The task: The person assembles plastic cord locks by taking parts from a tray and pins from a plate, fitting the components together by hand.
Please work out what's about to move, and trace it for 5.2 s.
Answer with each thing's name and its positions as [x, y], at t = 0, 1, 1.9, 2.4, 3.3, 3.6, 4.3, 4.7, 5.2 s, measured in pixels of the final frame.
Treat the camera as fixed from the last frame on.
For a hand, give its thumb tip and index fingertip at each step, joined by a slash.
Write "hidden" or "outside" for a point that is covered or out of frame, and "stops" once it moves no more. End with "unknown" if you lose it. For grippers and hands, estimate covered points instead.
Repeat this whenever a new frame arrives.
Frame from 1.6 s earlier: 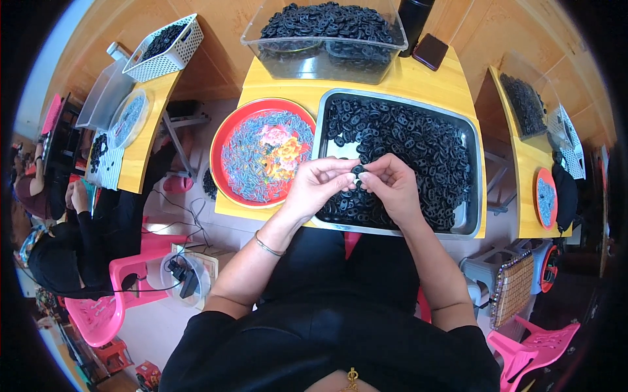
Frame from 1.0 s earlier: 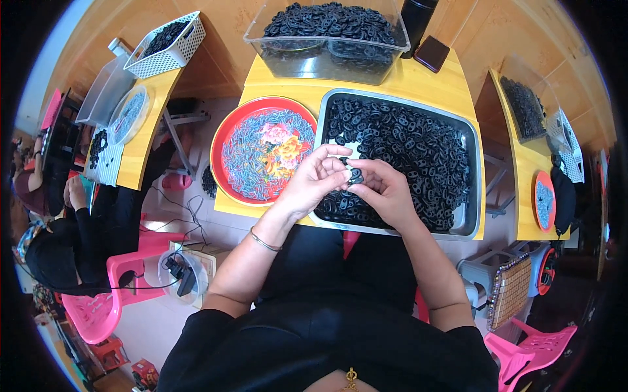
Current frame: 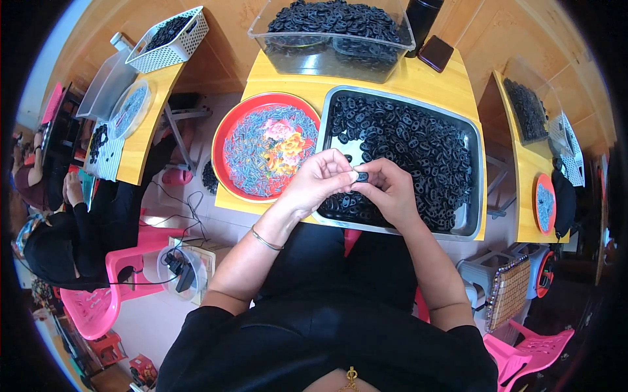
left hand: [358, 173]/[351, 169] [353, 172]/[349, 168] [353, 171]/[349, 167] [352, 170]/[349, 167] [352, 176]/[348, 170] [349, 171]/[346, 168] [350, 169]/[347, 167] [354, 171]/[348, 168] [358, 104]/[350, 100]
right hand: [358, 185]/[362, 171] [363, 187]/[359, 169] [361, 186]/[363, 172] [359, 188]/[361, 169] [359, 193]/[359, 176] [358, 189]/[358, 170] [358, 191]/[358, 168] [359, 189]/[362, 172] [367, 178]/[372, 155]

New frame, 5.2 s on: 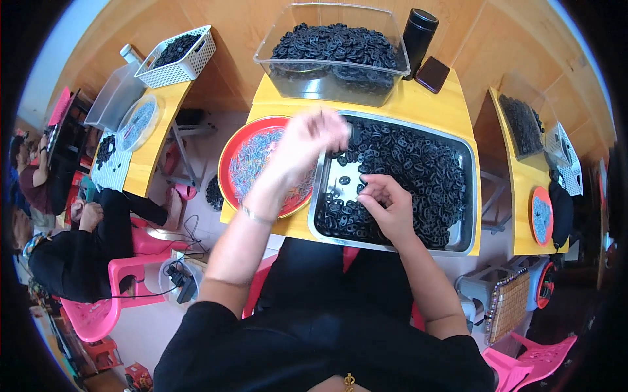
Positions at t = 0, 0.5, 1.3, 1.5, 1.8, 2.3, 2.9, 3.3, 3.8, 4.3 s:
black plastic cord lock part: hidden hidden hidden hidden hidden hidden hidden [339, 196] [342, 183] [357, 187]
small metal spring pin: hidden hidden hidden hidden hidden hidden hidden [324, 160] [338, 180] [345, 186]
left hand: [351, 128]/[344, 125] [295, 151]/[296, 146] [298, 172]/[298, 170] [298, 173]/[297, 170] [297, 168]/[296, 165] [298, 176]/[303, 167] [296, 171]/[297, 168] [320, 160]/[324, 156] [337, 177]/[344, 169] [344, 188]/[344, 174]
right hand: [361, 198]/[366, 175] [360, 194]/[359, 188] [361, 194]/[360, 188] [363, 192]/[362, 186] [364, 179]/[363, 175] [340, 193]/[337, 187] [345, 194]/[343, 191] [344, 185]/[344, 182] [352, 185]/[352, 181] [365, 188]/[361, 178]

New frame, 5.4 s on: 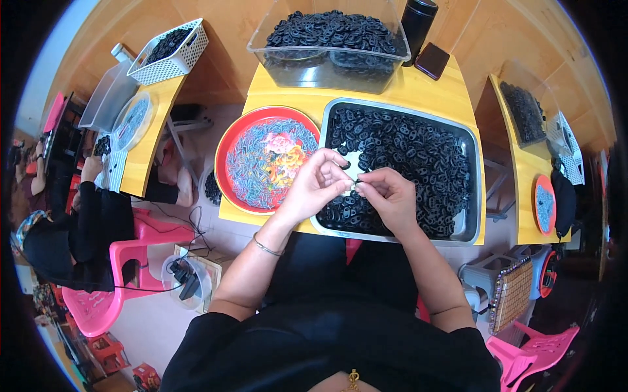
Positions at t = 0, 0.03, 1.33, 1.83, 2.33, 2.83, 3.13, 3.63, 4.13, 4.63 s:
black plastic cord lock part: [358, 181] [358, 181] [360, 181] [363, 179] [360, 177] [360, 178] [360, 180] [362, 177] [381, 166] [382, 164]
left hand: [351, 180]/[346, 160] [352, 181]/[346, 161] [354, 181]/[354, 178] [362, 187]/[361, 174] [356, 178]/[359, 171] [354, 179]/[356, 171] [354, 178]/[354, 172] [357, 177]/[349, 170] [359, 173]/[356, 152] [358, 177]/[361, 164]
right hand: [365, 184]/[363, 175] [365, 184]/[363, 175] [368, 182]/[366, 171] [371, 177]/[369, 172] [369, 179]/[368, 175] [371, 178]/[366, 170] [372, 177]/[371, 175] [374, 175]/[370, 174] [392, 161]/[386, 160] [389, 163]/[384, 154]

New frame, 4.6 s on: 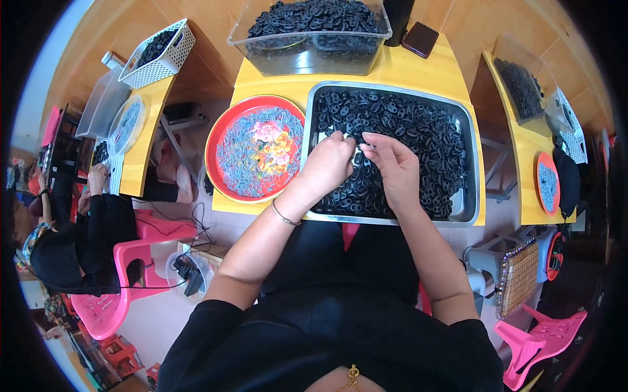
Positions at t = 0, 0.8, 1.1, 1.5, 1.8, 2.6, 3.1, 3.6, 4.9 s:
black plastic cord lock part: [369, 145] [357, 155] [354, 157] [352, 160] [354, 160] [353, 162] [354, 161] [353, 162] [351, 179]
black plastic cord lock housing: hidden [340, 156] [340, 155] [339, 157] [341, 155] [345, 160] [348, 160] [348, 159] [346, 179]
left hand: [348, 161]/[351, 147] [337, 155]/[346, 144] [337, 157]/[338, 146] [338, 159]/[337, 146] [339, 158]/[340, 145] [342, 162]/[344, 150] [341, 162]/[341, 152] [343, 163]/[342, 155] [343, 173]/[340, 156]
right hand: [376, 143]/[371, 135] [360, 155]/[354, 143] [359, 159]/[355, 148] [357, 161]/[354, 151] [359, 164]/[355, 153] [357, 165]/[362, 158] [357, 165]/[362, 159] [357, 164]/[363, 159] [346, 187]/[351, 171]

